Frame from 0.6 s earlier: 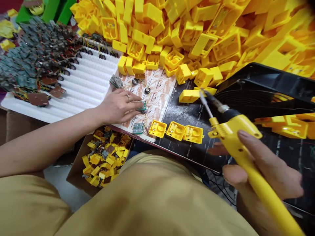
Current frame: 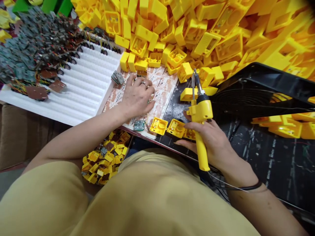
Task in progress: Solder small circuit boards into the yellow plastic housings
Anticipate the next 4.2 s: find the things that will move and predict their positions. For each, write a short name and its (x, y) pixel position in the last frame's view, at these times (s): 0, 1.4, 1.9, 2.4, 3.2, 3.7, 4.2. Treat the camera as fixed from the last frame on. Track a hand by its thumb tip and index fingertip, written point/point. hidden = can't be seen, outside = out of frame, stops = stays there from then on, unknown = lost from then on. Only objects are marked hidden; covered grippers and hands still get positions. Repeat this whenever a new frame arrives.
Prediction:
yellow soldering gun: (201, 121) hidden (217, 164) (231, 165) (230, 156) (233, 153) (220, 156)
left hand: (155, 101)/(152, 93) (165, 122)/(161, 123) (165, 124)/(161, 125) (165, 125)/(161, 124) (165, 125)/(163, 123) (167, 119)/(165, 119) (168, 118)/(165, 119)

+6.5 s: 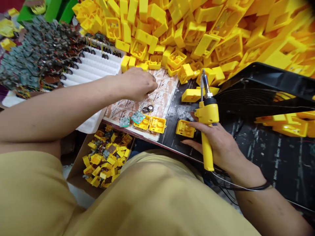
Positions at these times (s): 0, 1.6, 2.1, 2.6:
yellow soldering gun: (208, 121) (225, 165) (244, 166) hidden
yellow plastic housing: (186, 128) (178, 129) stops
left hand: (145, 93)/(147, 94) (168, 126)/(163, 128) (169, 126)/(163, 127) (167, 124)/(166, 121)
right hand: (186, 137)/(188, 124) (219, 171)/(228, 172) (225, 168)/(238, 170) unknown

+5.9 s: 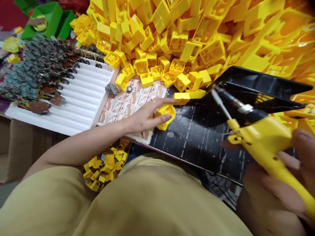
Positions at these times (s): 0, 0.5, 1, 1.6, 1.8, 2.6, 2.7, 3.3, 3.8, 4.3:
yellow soldering gun: hidden (186, 125) (200, 130) (192, 132) (198, 131) (187, 127) (186, 126) (194, 127) (192, 126) (195, 125)
yellow plastic housing: (167, 115) (167, 131) (177, 141) (177, 140) (176, 141) hidden hidden hidden hidden hidden
yellow plastic housing: hidden hidden (157, 131) (163, 136) (161, 135) (173, 132) (172, 132) (174, 133) (175, 132) (178, 133)
yellow plastic housing: hidden hidden hidden hidden hidden (146, 116) (144, 119) (162, 126) stops
yellow plastic housing: hidden hidden hidden hidden hidden hidden hidden (128, 75) (144, 123) (145, 120)
left hand: (170, 116)/(175, 103) (163, 135)/(172, 111) (160, 143)/(163, 115) (160, 142)/(168, 120) (161, 126)/(161, 105) (151, 121)/(149, 106) (147, 127)/(151, 112) (131, 76)/(130, 71) (150, 128)/(148, 110) (147, 123)/(155, 109)

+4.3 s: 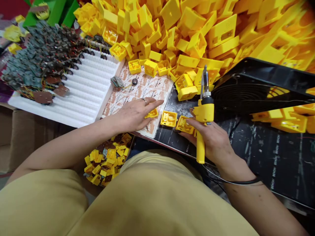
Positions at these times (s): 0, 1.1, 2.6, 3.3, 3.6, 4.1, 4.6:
yellow soldering gun: (203, 118) (238, 124) (197, 91) (182, 112) (185, 108) (206, 121) (216, 148)
yellow plastic housing: (186, 125) (194, 125) stops
yellow plastic housing: (152, 113) (160, 121) stops
small green circuit board: (117, 82) hidden (177, 98) (163, 117) (141, 106) (150, 117) hidden
left hand: (153, 117)/(161, 102) (135, 100)/(143, 97) (155, 104)/(157, 107) (162, 107)/(156, 108) (152, 110)/(151, 110) (154, 121)/(153, 122) (155, 124)/(151, 125)
right hand: (184, 131)/(186, 119) (202, 137)/(210, 120) (168, 107)/(177, 97) (157, 127)/(161, 119) (158, 132)/(164, 115) (172, 136)/(176, 129) (215, 151)/(227, 134)

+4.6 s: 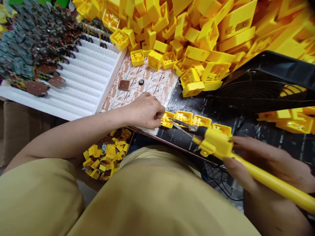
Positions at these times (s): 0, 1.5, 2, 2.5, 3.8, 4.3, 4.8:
yellow soldering gun: (224, 147) (230, 141) (228, 139) hidden (238, 130) (195, 108) (194, 110)
yellow plastic housing: (184, 118) (184, 118) (184, 118) (184, 118) (184, 118) (182, 119) (174, 120)
yellow plastic housing: (167, 119) (168, 118) (167, 119) (167, 119) (167, 119) (160, 109) (156, 106)
small brown circuit board: (124, 85) (124, 85) (124, 85) (124, 85) (124, 85) (124, 85) (123, 77)
left hand: (157, 120)/(154, 121) (159, 119)/(159, 111) (158, 114)/(154, 110) (160, 112)/(160, 113) (159, 115)/(157, 115) (159, 118)/(167, 102) (125, 84)/(125, 85)
right hand: (223, 150)/(238, 134) (223, 145)/(242, 133) (224, 146)/(248, 128) unknown

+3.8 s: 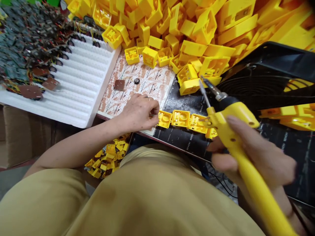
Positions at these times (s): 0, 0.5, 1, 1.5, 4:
yellow soldering gun: (234, 131) (191, 107) (190, 109) (189, 111) (255, 145)
yellow plastic housing: (181, 119) (178, 118) (170, 119) stops
yellow plastic housing: (164, 119) (155, 109) (151, 103) stops
small brown circuit board: (119, 85) (119, 85) (116, 77) (133, 95) hidden
left hand: (154, 115)/(153, 115) (155, 118)/(162, 101) (119, 84)/(119, 85) (131, 93)/(128, 86) (164, 112)/(164, 112)
right hand: (207, 150)/(222, 124) (178, 126)/(176, 117) (171, 130)/(171, 116) (171, 130)/(171, 117) (256, 144)/(281, 129)

